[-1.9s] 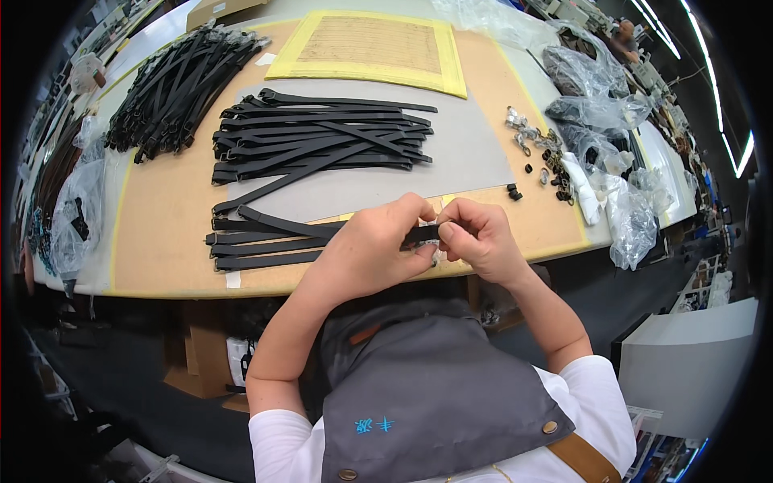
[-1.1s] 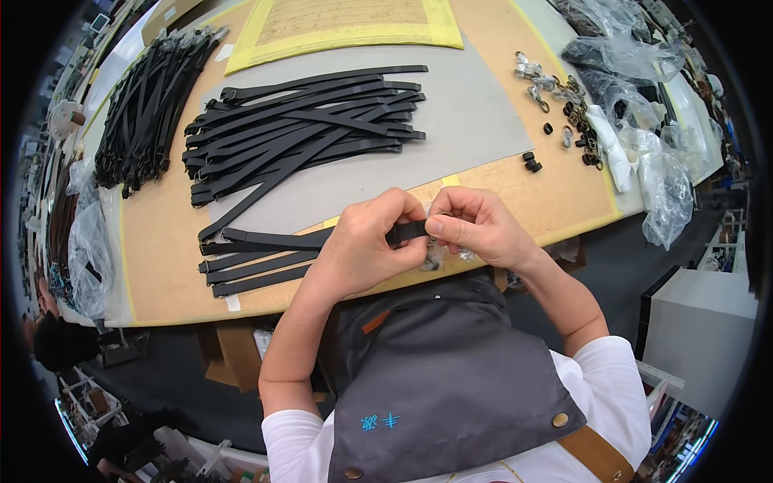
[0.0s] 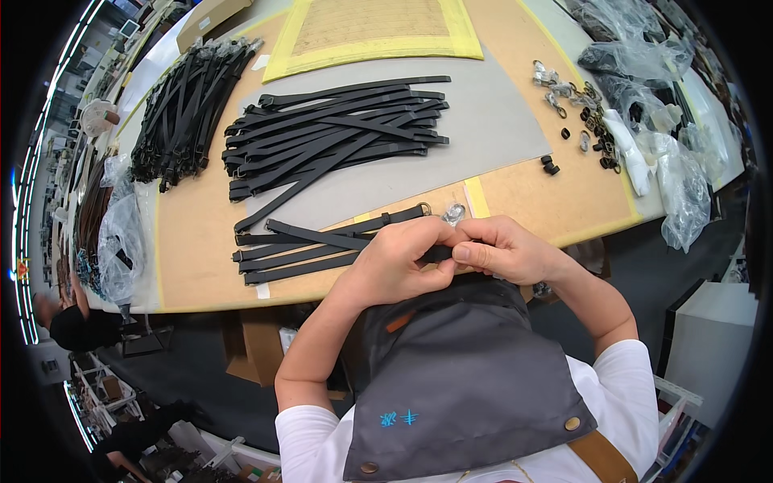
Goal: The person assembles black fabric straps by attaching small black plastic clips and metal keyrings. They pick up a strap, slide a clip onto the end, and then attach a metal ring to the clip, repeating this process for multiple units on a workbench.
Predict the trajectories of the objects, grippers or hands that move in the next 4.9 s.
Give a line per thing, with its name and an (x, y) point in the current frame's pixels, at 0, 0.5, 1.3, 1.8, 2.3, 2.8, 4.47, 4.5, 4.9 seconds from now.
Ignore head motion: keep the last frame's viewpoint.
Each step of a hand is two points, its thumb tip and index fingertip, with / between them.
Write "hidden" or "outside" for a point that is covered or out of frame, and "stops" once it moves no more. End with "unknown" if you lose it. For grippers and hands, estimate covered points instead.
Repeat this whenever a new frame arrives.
black strap with buckle: (356, 245) (334, 242) (368, 213) (375, 207) (364, 206) (354, 205) stops
black strap with buckle: (308, 179) (308, 179) (318, 160) (319, 160) (343, 192) (335, 196) (372, 230) (370, 229) (351, 228)
small black loop clip: (548, 168) (548, 168) (548, 168) (548, 168) (548, 168) (546, 169) (498, 203) (497, 201) hidden
wrapped metal ring hook: hidden hidden hidden (449, 214) (453, 190) stops
left hand: (450, 264)/(449, 247) (421, 265)/(410, 245) (359, 148)/(351, 143) (357, 151)/(361, 141) (391, 191)/(389, 179) (383, 193)/(375, 178) (452, 229)/(449, 211) (451, 226)/(448, 209) (447, 223)/(447, 180)
right hand: (456, 253)/(470, 264) (422, 246)/(448, 259) (405, 225)/(432, 224) (439, 206)/(451, 200) (573, 128)/(572, 126) (548, 176)/(554, 165) (502, 203)/(502, 203) (503, 204)/(505, 203) (505, 143)/(518, 124)

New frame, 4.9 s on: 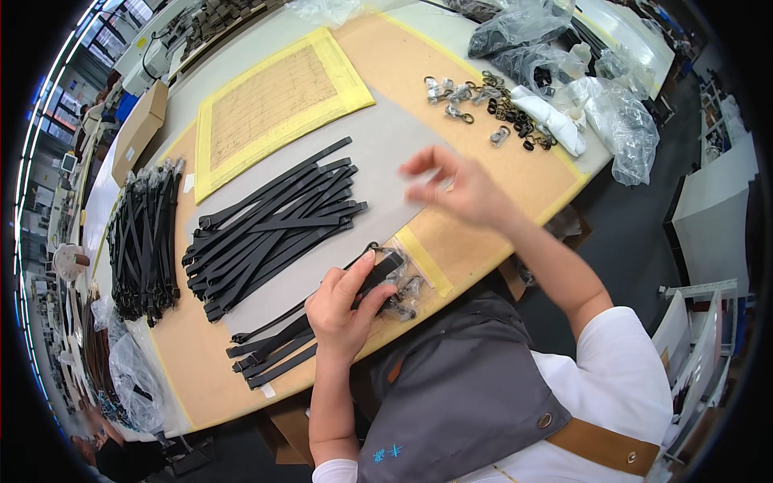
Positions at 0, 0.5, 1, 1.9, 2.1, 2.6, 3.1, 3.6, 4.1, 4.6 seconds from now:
black strap with buckle: (312, 320) (312, 314) (308, 321) (307, 342) (305, 342) (306, 342) (309, 340) (311, 346) (304, 354) (301, 350)
wrapped metal ring hook: (459, 115) (419, 188) (399, 263) (393, 318) (393, 315) (392, 313) (404, 302) hidden hidden hidden
left hand: (390, 285)/(370, 253) (367, 285)/(360, 267) (372, 294)/(356, 278) (389, 327)/(383, 312) (386, 323)/(370, 310) (385, 320)/(370, 308) (390, 326)/(377, 314) (386, 335)/(377, 326) (379, 352)/(363, 341) (372, 342)/(354, 332)
right hand: (418, 185)/(425, 159) (419, 191)/(412, 178) (406, 253)/(397, 253) (390, 323)/(393, 319) (387, 314)/(394, 313) (386, 311)/(395, 310) (390, 315)/(399, 314) (388, 331)/(399, 327) (365, 347)/(392, 351) (365, 338)/(392, 333)

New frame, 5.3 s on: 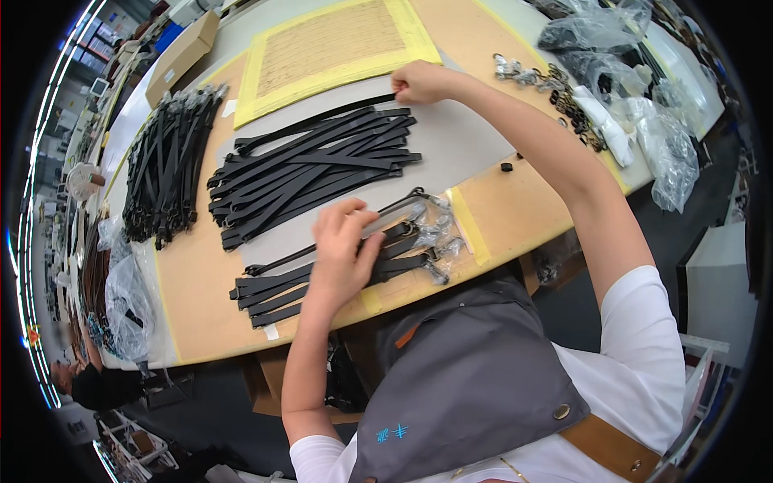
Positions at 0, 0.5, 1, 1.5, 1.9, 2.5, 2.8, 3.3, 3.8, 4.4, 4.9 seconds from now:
black strap with buckle: (316, 118) (316, 181) (328, 254) (335, 256) (336, 255) (338, 251) (339, 254) (329, 257) (330, 258) (323, 255) (324, 261)
small black loop clip: (506, 167) (494, 176) (480, 186) (463, 199) (443, 210) (434, 211) hidden hidden hidden hidden hidden
wrapped metal ring hook: hidden hidden hidden hidden hidden hidden hidden (502, 79) (495, 140) (452, 190) (437, 207)
left hand: (376, 233)/(370, 212) (230, 196)/(227, 165) (394, 237)/(388, 222) (401, 248)/(392, 231) (406, 246)/(398, 227) (408, 232)/(401, 218) (419, 251)/(417, 213) (400, 249)/(394, 229) (384, 248)/(386, 229) (397, 239)/(382, 219) (394, 238)/(382, 218)
right hand: (396, 99)/(400, 92) (423, 160)/(423, 160) (484, 172)/(482, 160) (473, 189)/(449, 184) (456, 201)/(435, 194) (443, 218)/(450, 205) (438, 214)/(432, 194) (497, 85)/(497, 72) (518, 92)/(518, 88) (461, 196)/(459, 175) (433, 225)/(441, 210)

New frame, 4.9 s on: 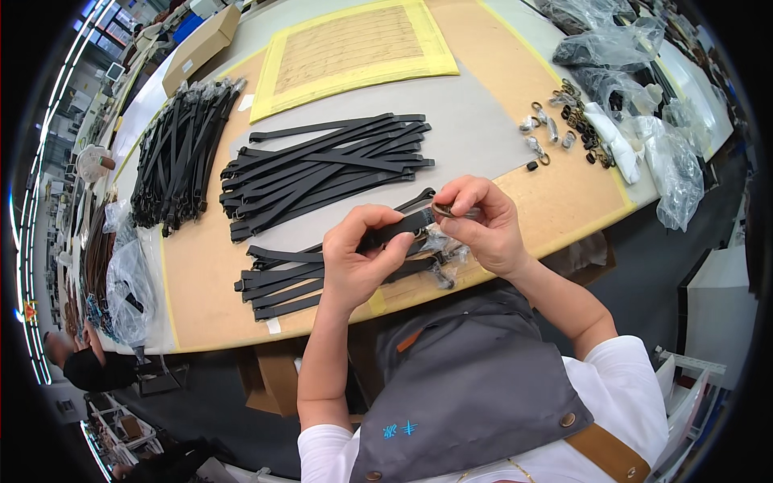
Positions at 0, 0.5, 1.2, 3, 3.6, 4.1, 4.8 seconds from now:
black strap with buckle: (352, 232) (352, 232) (352, 232) (352, 232) (352, 232) (345, 244) (335, 262)
black strap with buckle: (336, 255) (339, 258) (339, 263) (342, 270) (339, 272) (336, 248) (327, 266)
wrapped metal ring hook: (449, 211) (433, 231) (430, 253) (440, 260) (442, 270) (433, 264) hidden
left hand: (405, 239)/(394, 219) (414, 248)/(403, 226) (420, 264)/(418, 250) (423, 270)/(421, 238) (408, 278)/(406, 236) (385, 275)/(378, 213) (348, 285)/(322, 233)
right hand: (445, 228)/(454, 214) (440, 237)/(446, 205) (438, 249)/(430, 244) (428, 260)/(433, 261) (419, 266)/(428, 278) (413, 249)/(436, 253) (407, 254)/(395, 233)

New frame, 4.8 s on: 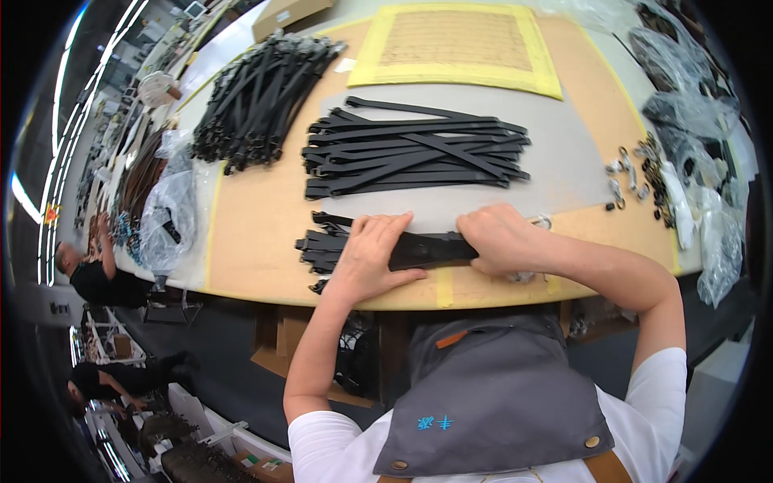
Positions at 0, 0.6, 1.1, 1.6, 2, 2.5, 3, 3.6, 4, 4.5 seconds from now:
black strap with buckle: (405, 245) (276, 86) hidden hidden hidden hidden hidden hidden hidden hidden
black strap with buckle: (405, 254) (276, 88) hidden hidden hidden hidden hidden hidden hidden hidden
black strap with buckle: (405, 248) (276, 86) hidden hidden hidden hidden hidden hidden hidden hidden
black strap with buckle: hidden hidden hidden (418, 109) (445, 109) (434, 258) (454, 261) (464, 261) (461, 264) (459, 270)
bunch of black straps with hooks: (405, 250) (276, 86) (277, 98) hidden hidden hidden hidden hidden hidden hidden
small black loop clip: (609, 206) (609, 206) (609, 206) (609, 206) (609, 206) (609, 206) (578, 241) (560, 259) (552, 260) hidden
left hand: (419, 272)/(411, 214) (245, 154)/(233, 130) (255, 126)/(245, 116) (392, 108)/(400, 92) (384, 118)/(387, 97) (502, 271)/(506, 248) (520, 267)/(519, 246) (528, 272)/(531, 254) (528, 268)/(528, 250) (526, 277)/(531, 256)
right hand: (483, 257)/(477, 233) (346, 40)/(329, 28) (481, 93)/(485, 89) (481, 123)/(481, 118) (527, 117)/(526, 125) (545, 237)/(545, 225) (586, 238)/(569, 226) (571, 248)/(551, 238) (559, 256)/(544, 246) (615, 184)/(625, 169)

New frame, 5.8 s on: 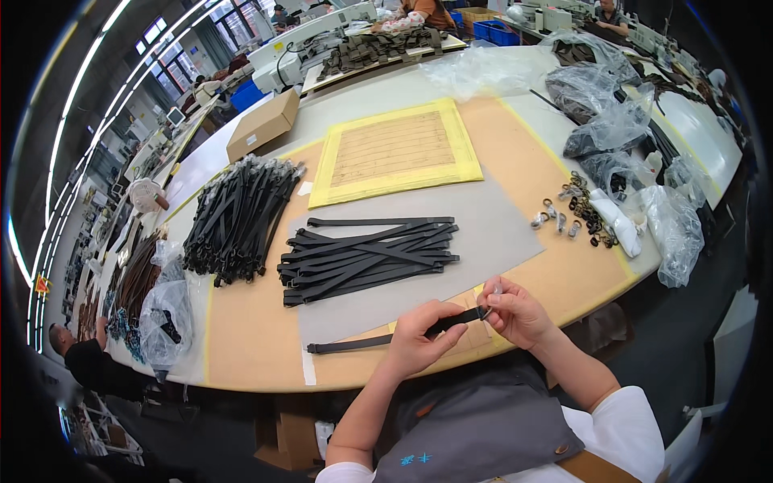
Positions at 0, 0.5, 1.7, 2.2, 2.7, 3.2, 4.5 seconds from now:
wrapped metal ring hook: (488, 304) (474, 332) (457, 313) (455, 323) hidden hidden (465, 333)
left hand: (462, 328)/(460, 313) (456, 349)/(459, 337) (448, 324)/(443, 313) (448, 334)/(442, 325) (444, 347)/(440, 343) (454, 337)/(448, 327) (458, 341)/(454, 329)
right hand: (493, 300)/(487, 294) (473, 327)/(467, 326) (468, 311)/(460, 306) (463, 321)/(455, 318) (450, 345)/(453, 345) (467, 329)/(465, 333) (463, 331)/(468, 337)

